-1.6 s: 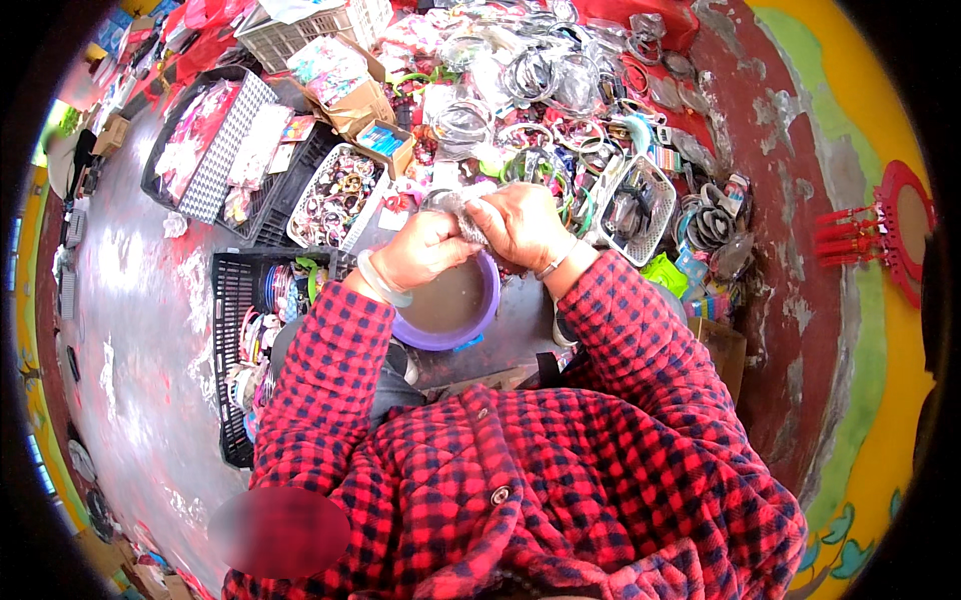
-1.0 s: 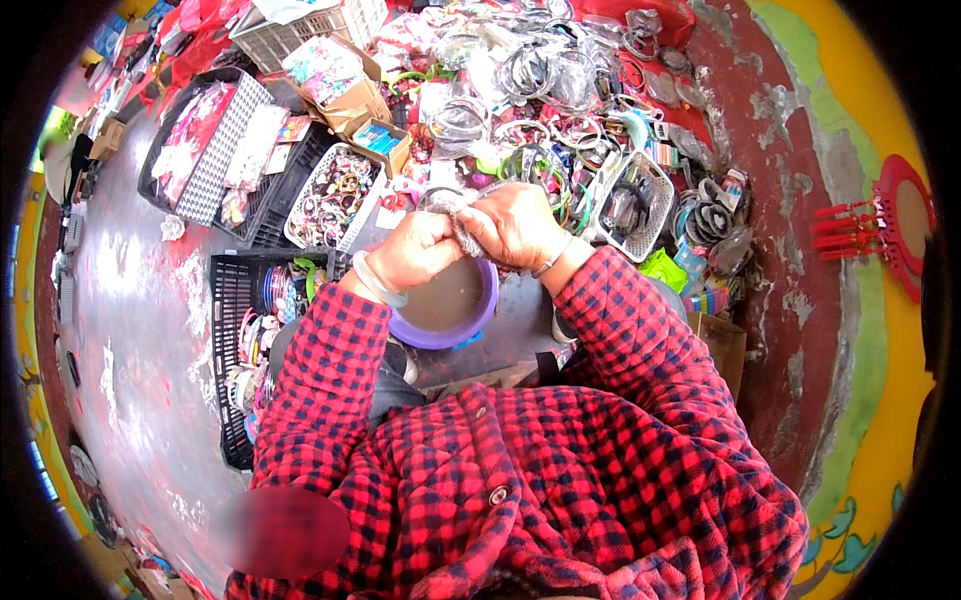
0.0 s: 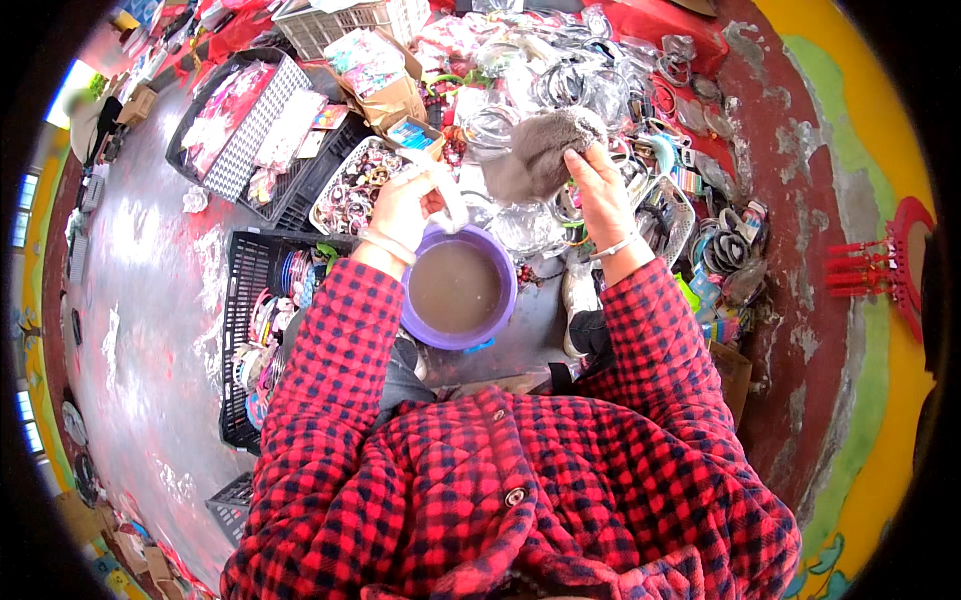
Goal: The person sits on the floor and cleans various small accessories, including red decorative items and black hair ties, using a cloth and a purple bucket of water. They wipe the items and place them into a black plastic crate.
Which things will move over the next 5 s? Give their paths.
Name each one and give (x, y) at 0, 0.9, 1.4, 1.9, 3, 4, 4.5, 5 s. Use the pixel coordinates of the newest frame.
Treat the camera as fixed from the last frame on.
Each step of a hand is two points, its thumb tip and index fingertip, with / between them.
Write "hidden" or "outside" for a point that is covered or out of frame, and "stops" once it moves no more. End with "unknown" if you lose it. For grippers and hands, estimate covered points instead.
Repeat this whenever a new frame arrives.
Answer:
grey cleaning cloth: (544, 151) (502, 216) (493, 247) (491, 246) (475, 249) (475, 253) (480, 256) (481, 261)
white headband: (440, 180) (460, 172) (461, 174) (458, 175) (457, 171) (457, 162) (466, 161) (456, 149)
left hand: (433, 170)/(445, 168) (471, 188)/(488, 183) (463, 183)/(473, 171) (448, 166)/(459, 167) (441, 162)/(456, 163) (442, 160)/(465, 156) (442, 157)/(477, 156) (415, 151)/(437, 151)
right hand: (568, 155)/(562, 139) (493, 193)/(490, 177) (480, 204)/(486, 206) (476, 200)/(471, 206) (466, 218)/(473, 221) (467, 226)/(479, 223) (471, 228)/(486, 224) (467, 231)/(486, 229)

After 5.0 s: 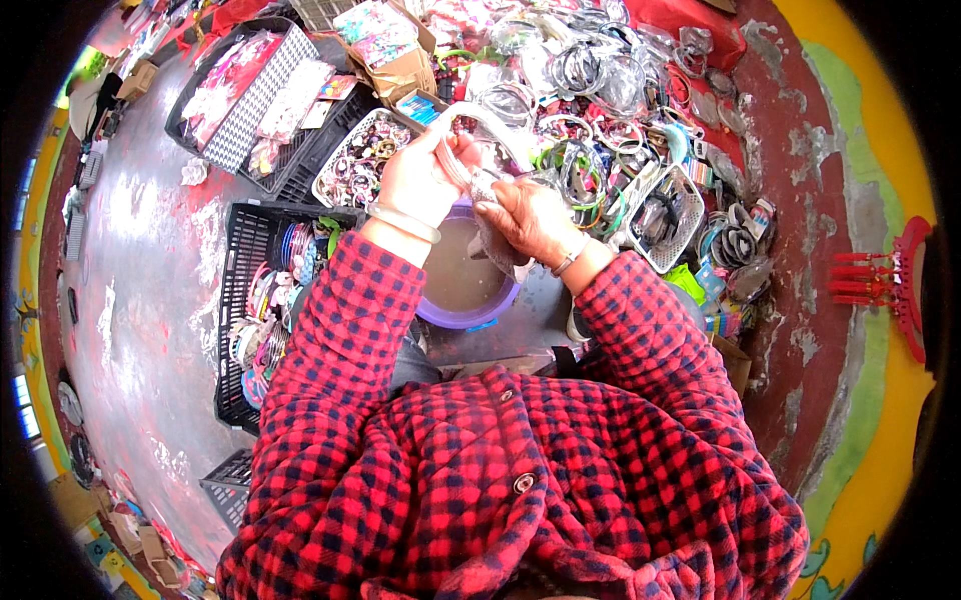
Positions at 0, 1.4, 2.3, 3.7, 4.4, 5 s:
grey cleaning cloth: (494, 240) (512, 156) (543, 148) (548, 179) (537, 191) (519, 207)
white headband: (473, 123) (494, 163) (535, 188) (481, 152) (238, 226) (277, 232)
left hand: (430, 123)/(452, 124) (521, 206)/(537, 190) (524, 216)/(529, 224) (386, 159)/(399, 183) (237, 244)/(235, 230) (280, 245)/(275, 241)
right hand: (481, 208)/(500, 207) (529, 152)/(523, 141) (562, 141)/(548, 149) (565, 132)/(547, 147) (539, 155)/(532, 163) (519, 173)/(514, 181)

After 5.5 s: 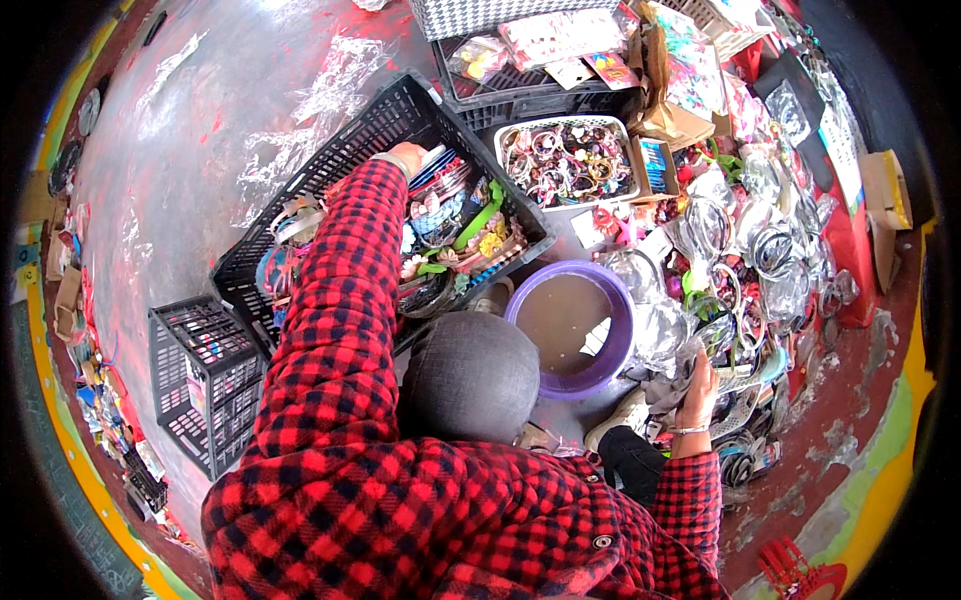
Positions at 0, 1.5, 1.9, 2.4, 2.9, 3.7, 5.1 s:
grey cleaning cloth: (676, 371) (671, 373) (665, 376) (611, 365) (574, 322) (568, 330) hidden
left hand: (422, 160)/(429, 158) (415, 143)/(426, 152) (422, 164)/(408, 165) (474, 138)/(471, 126) (685, 322)/(678, 352) (666, 300)/(664, 323) (590, 309)/(594, 328)
right hand: (706, 353)/(687, 350) (698, 356)/(681, 363) (681, 364)/(674, 361) (627, 353)/(609, 350) (569, 347)/(579, 321) (581, 326)/(578, 322) (597, 345)/(592, 334)

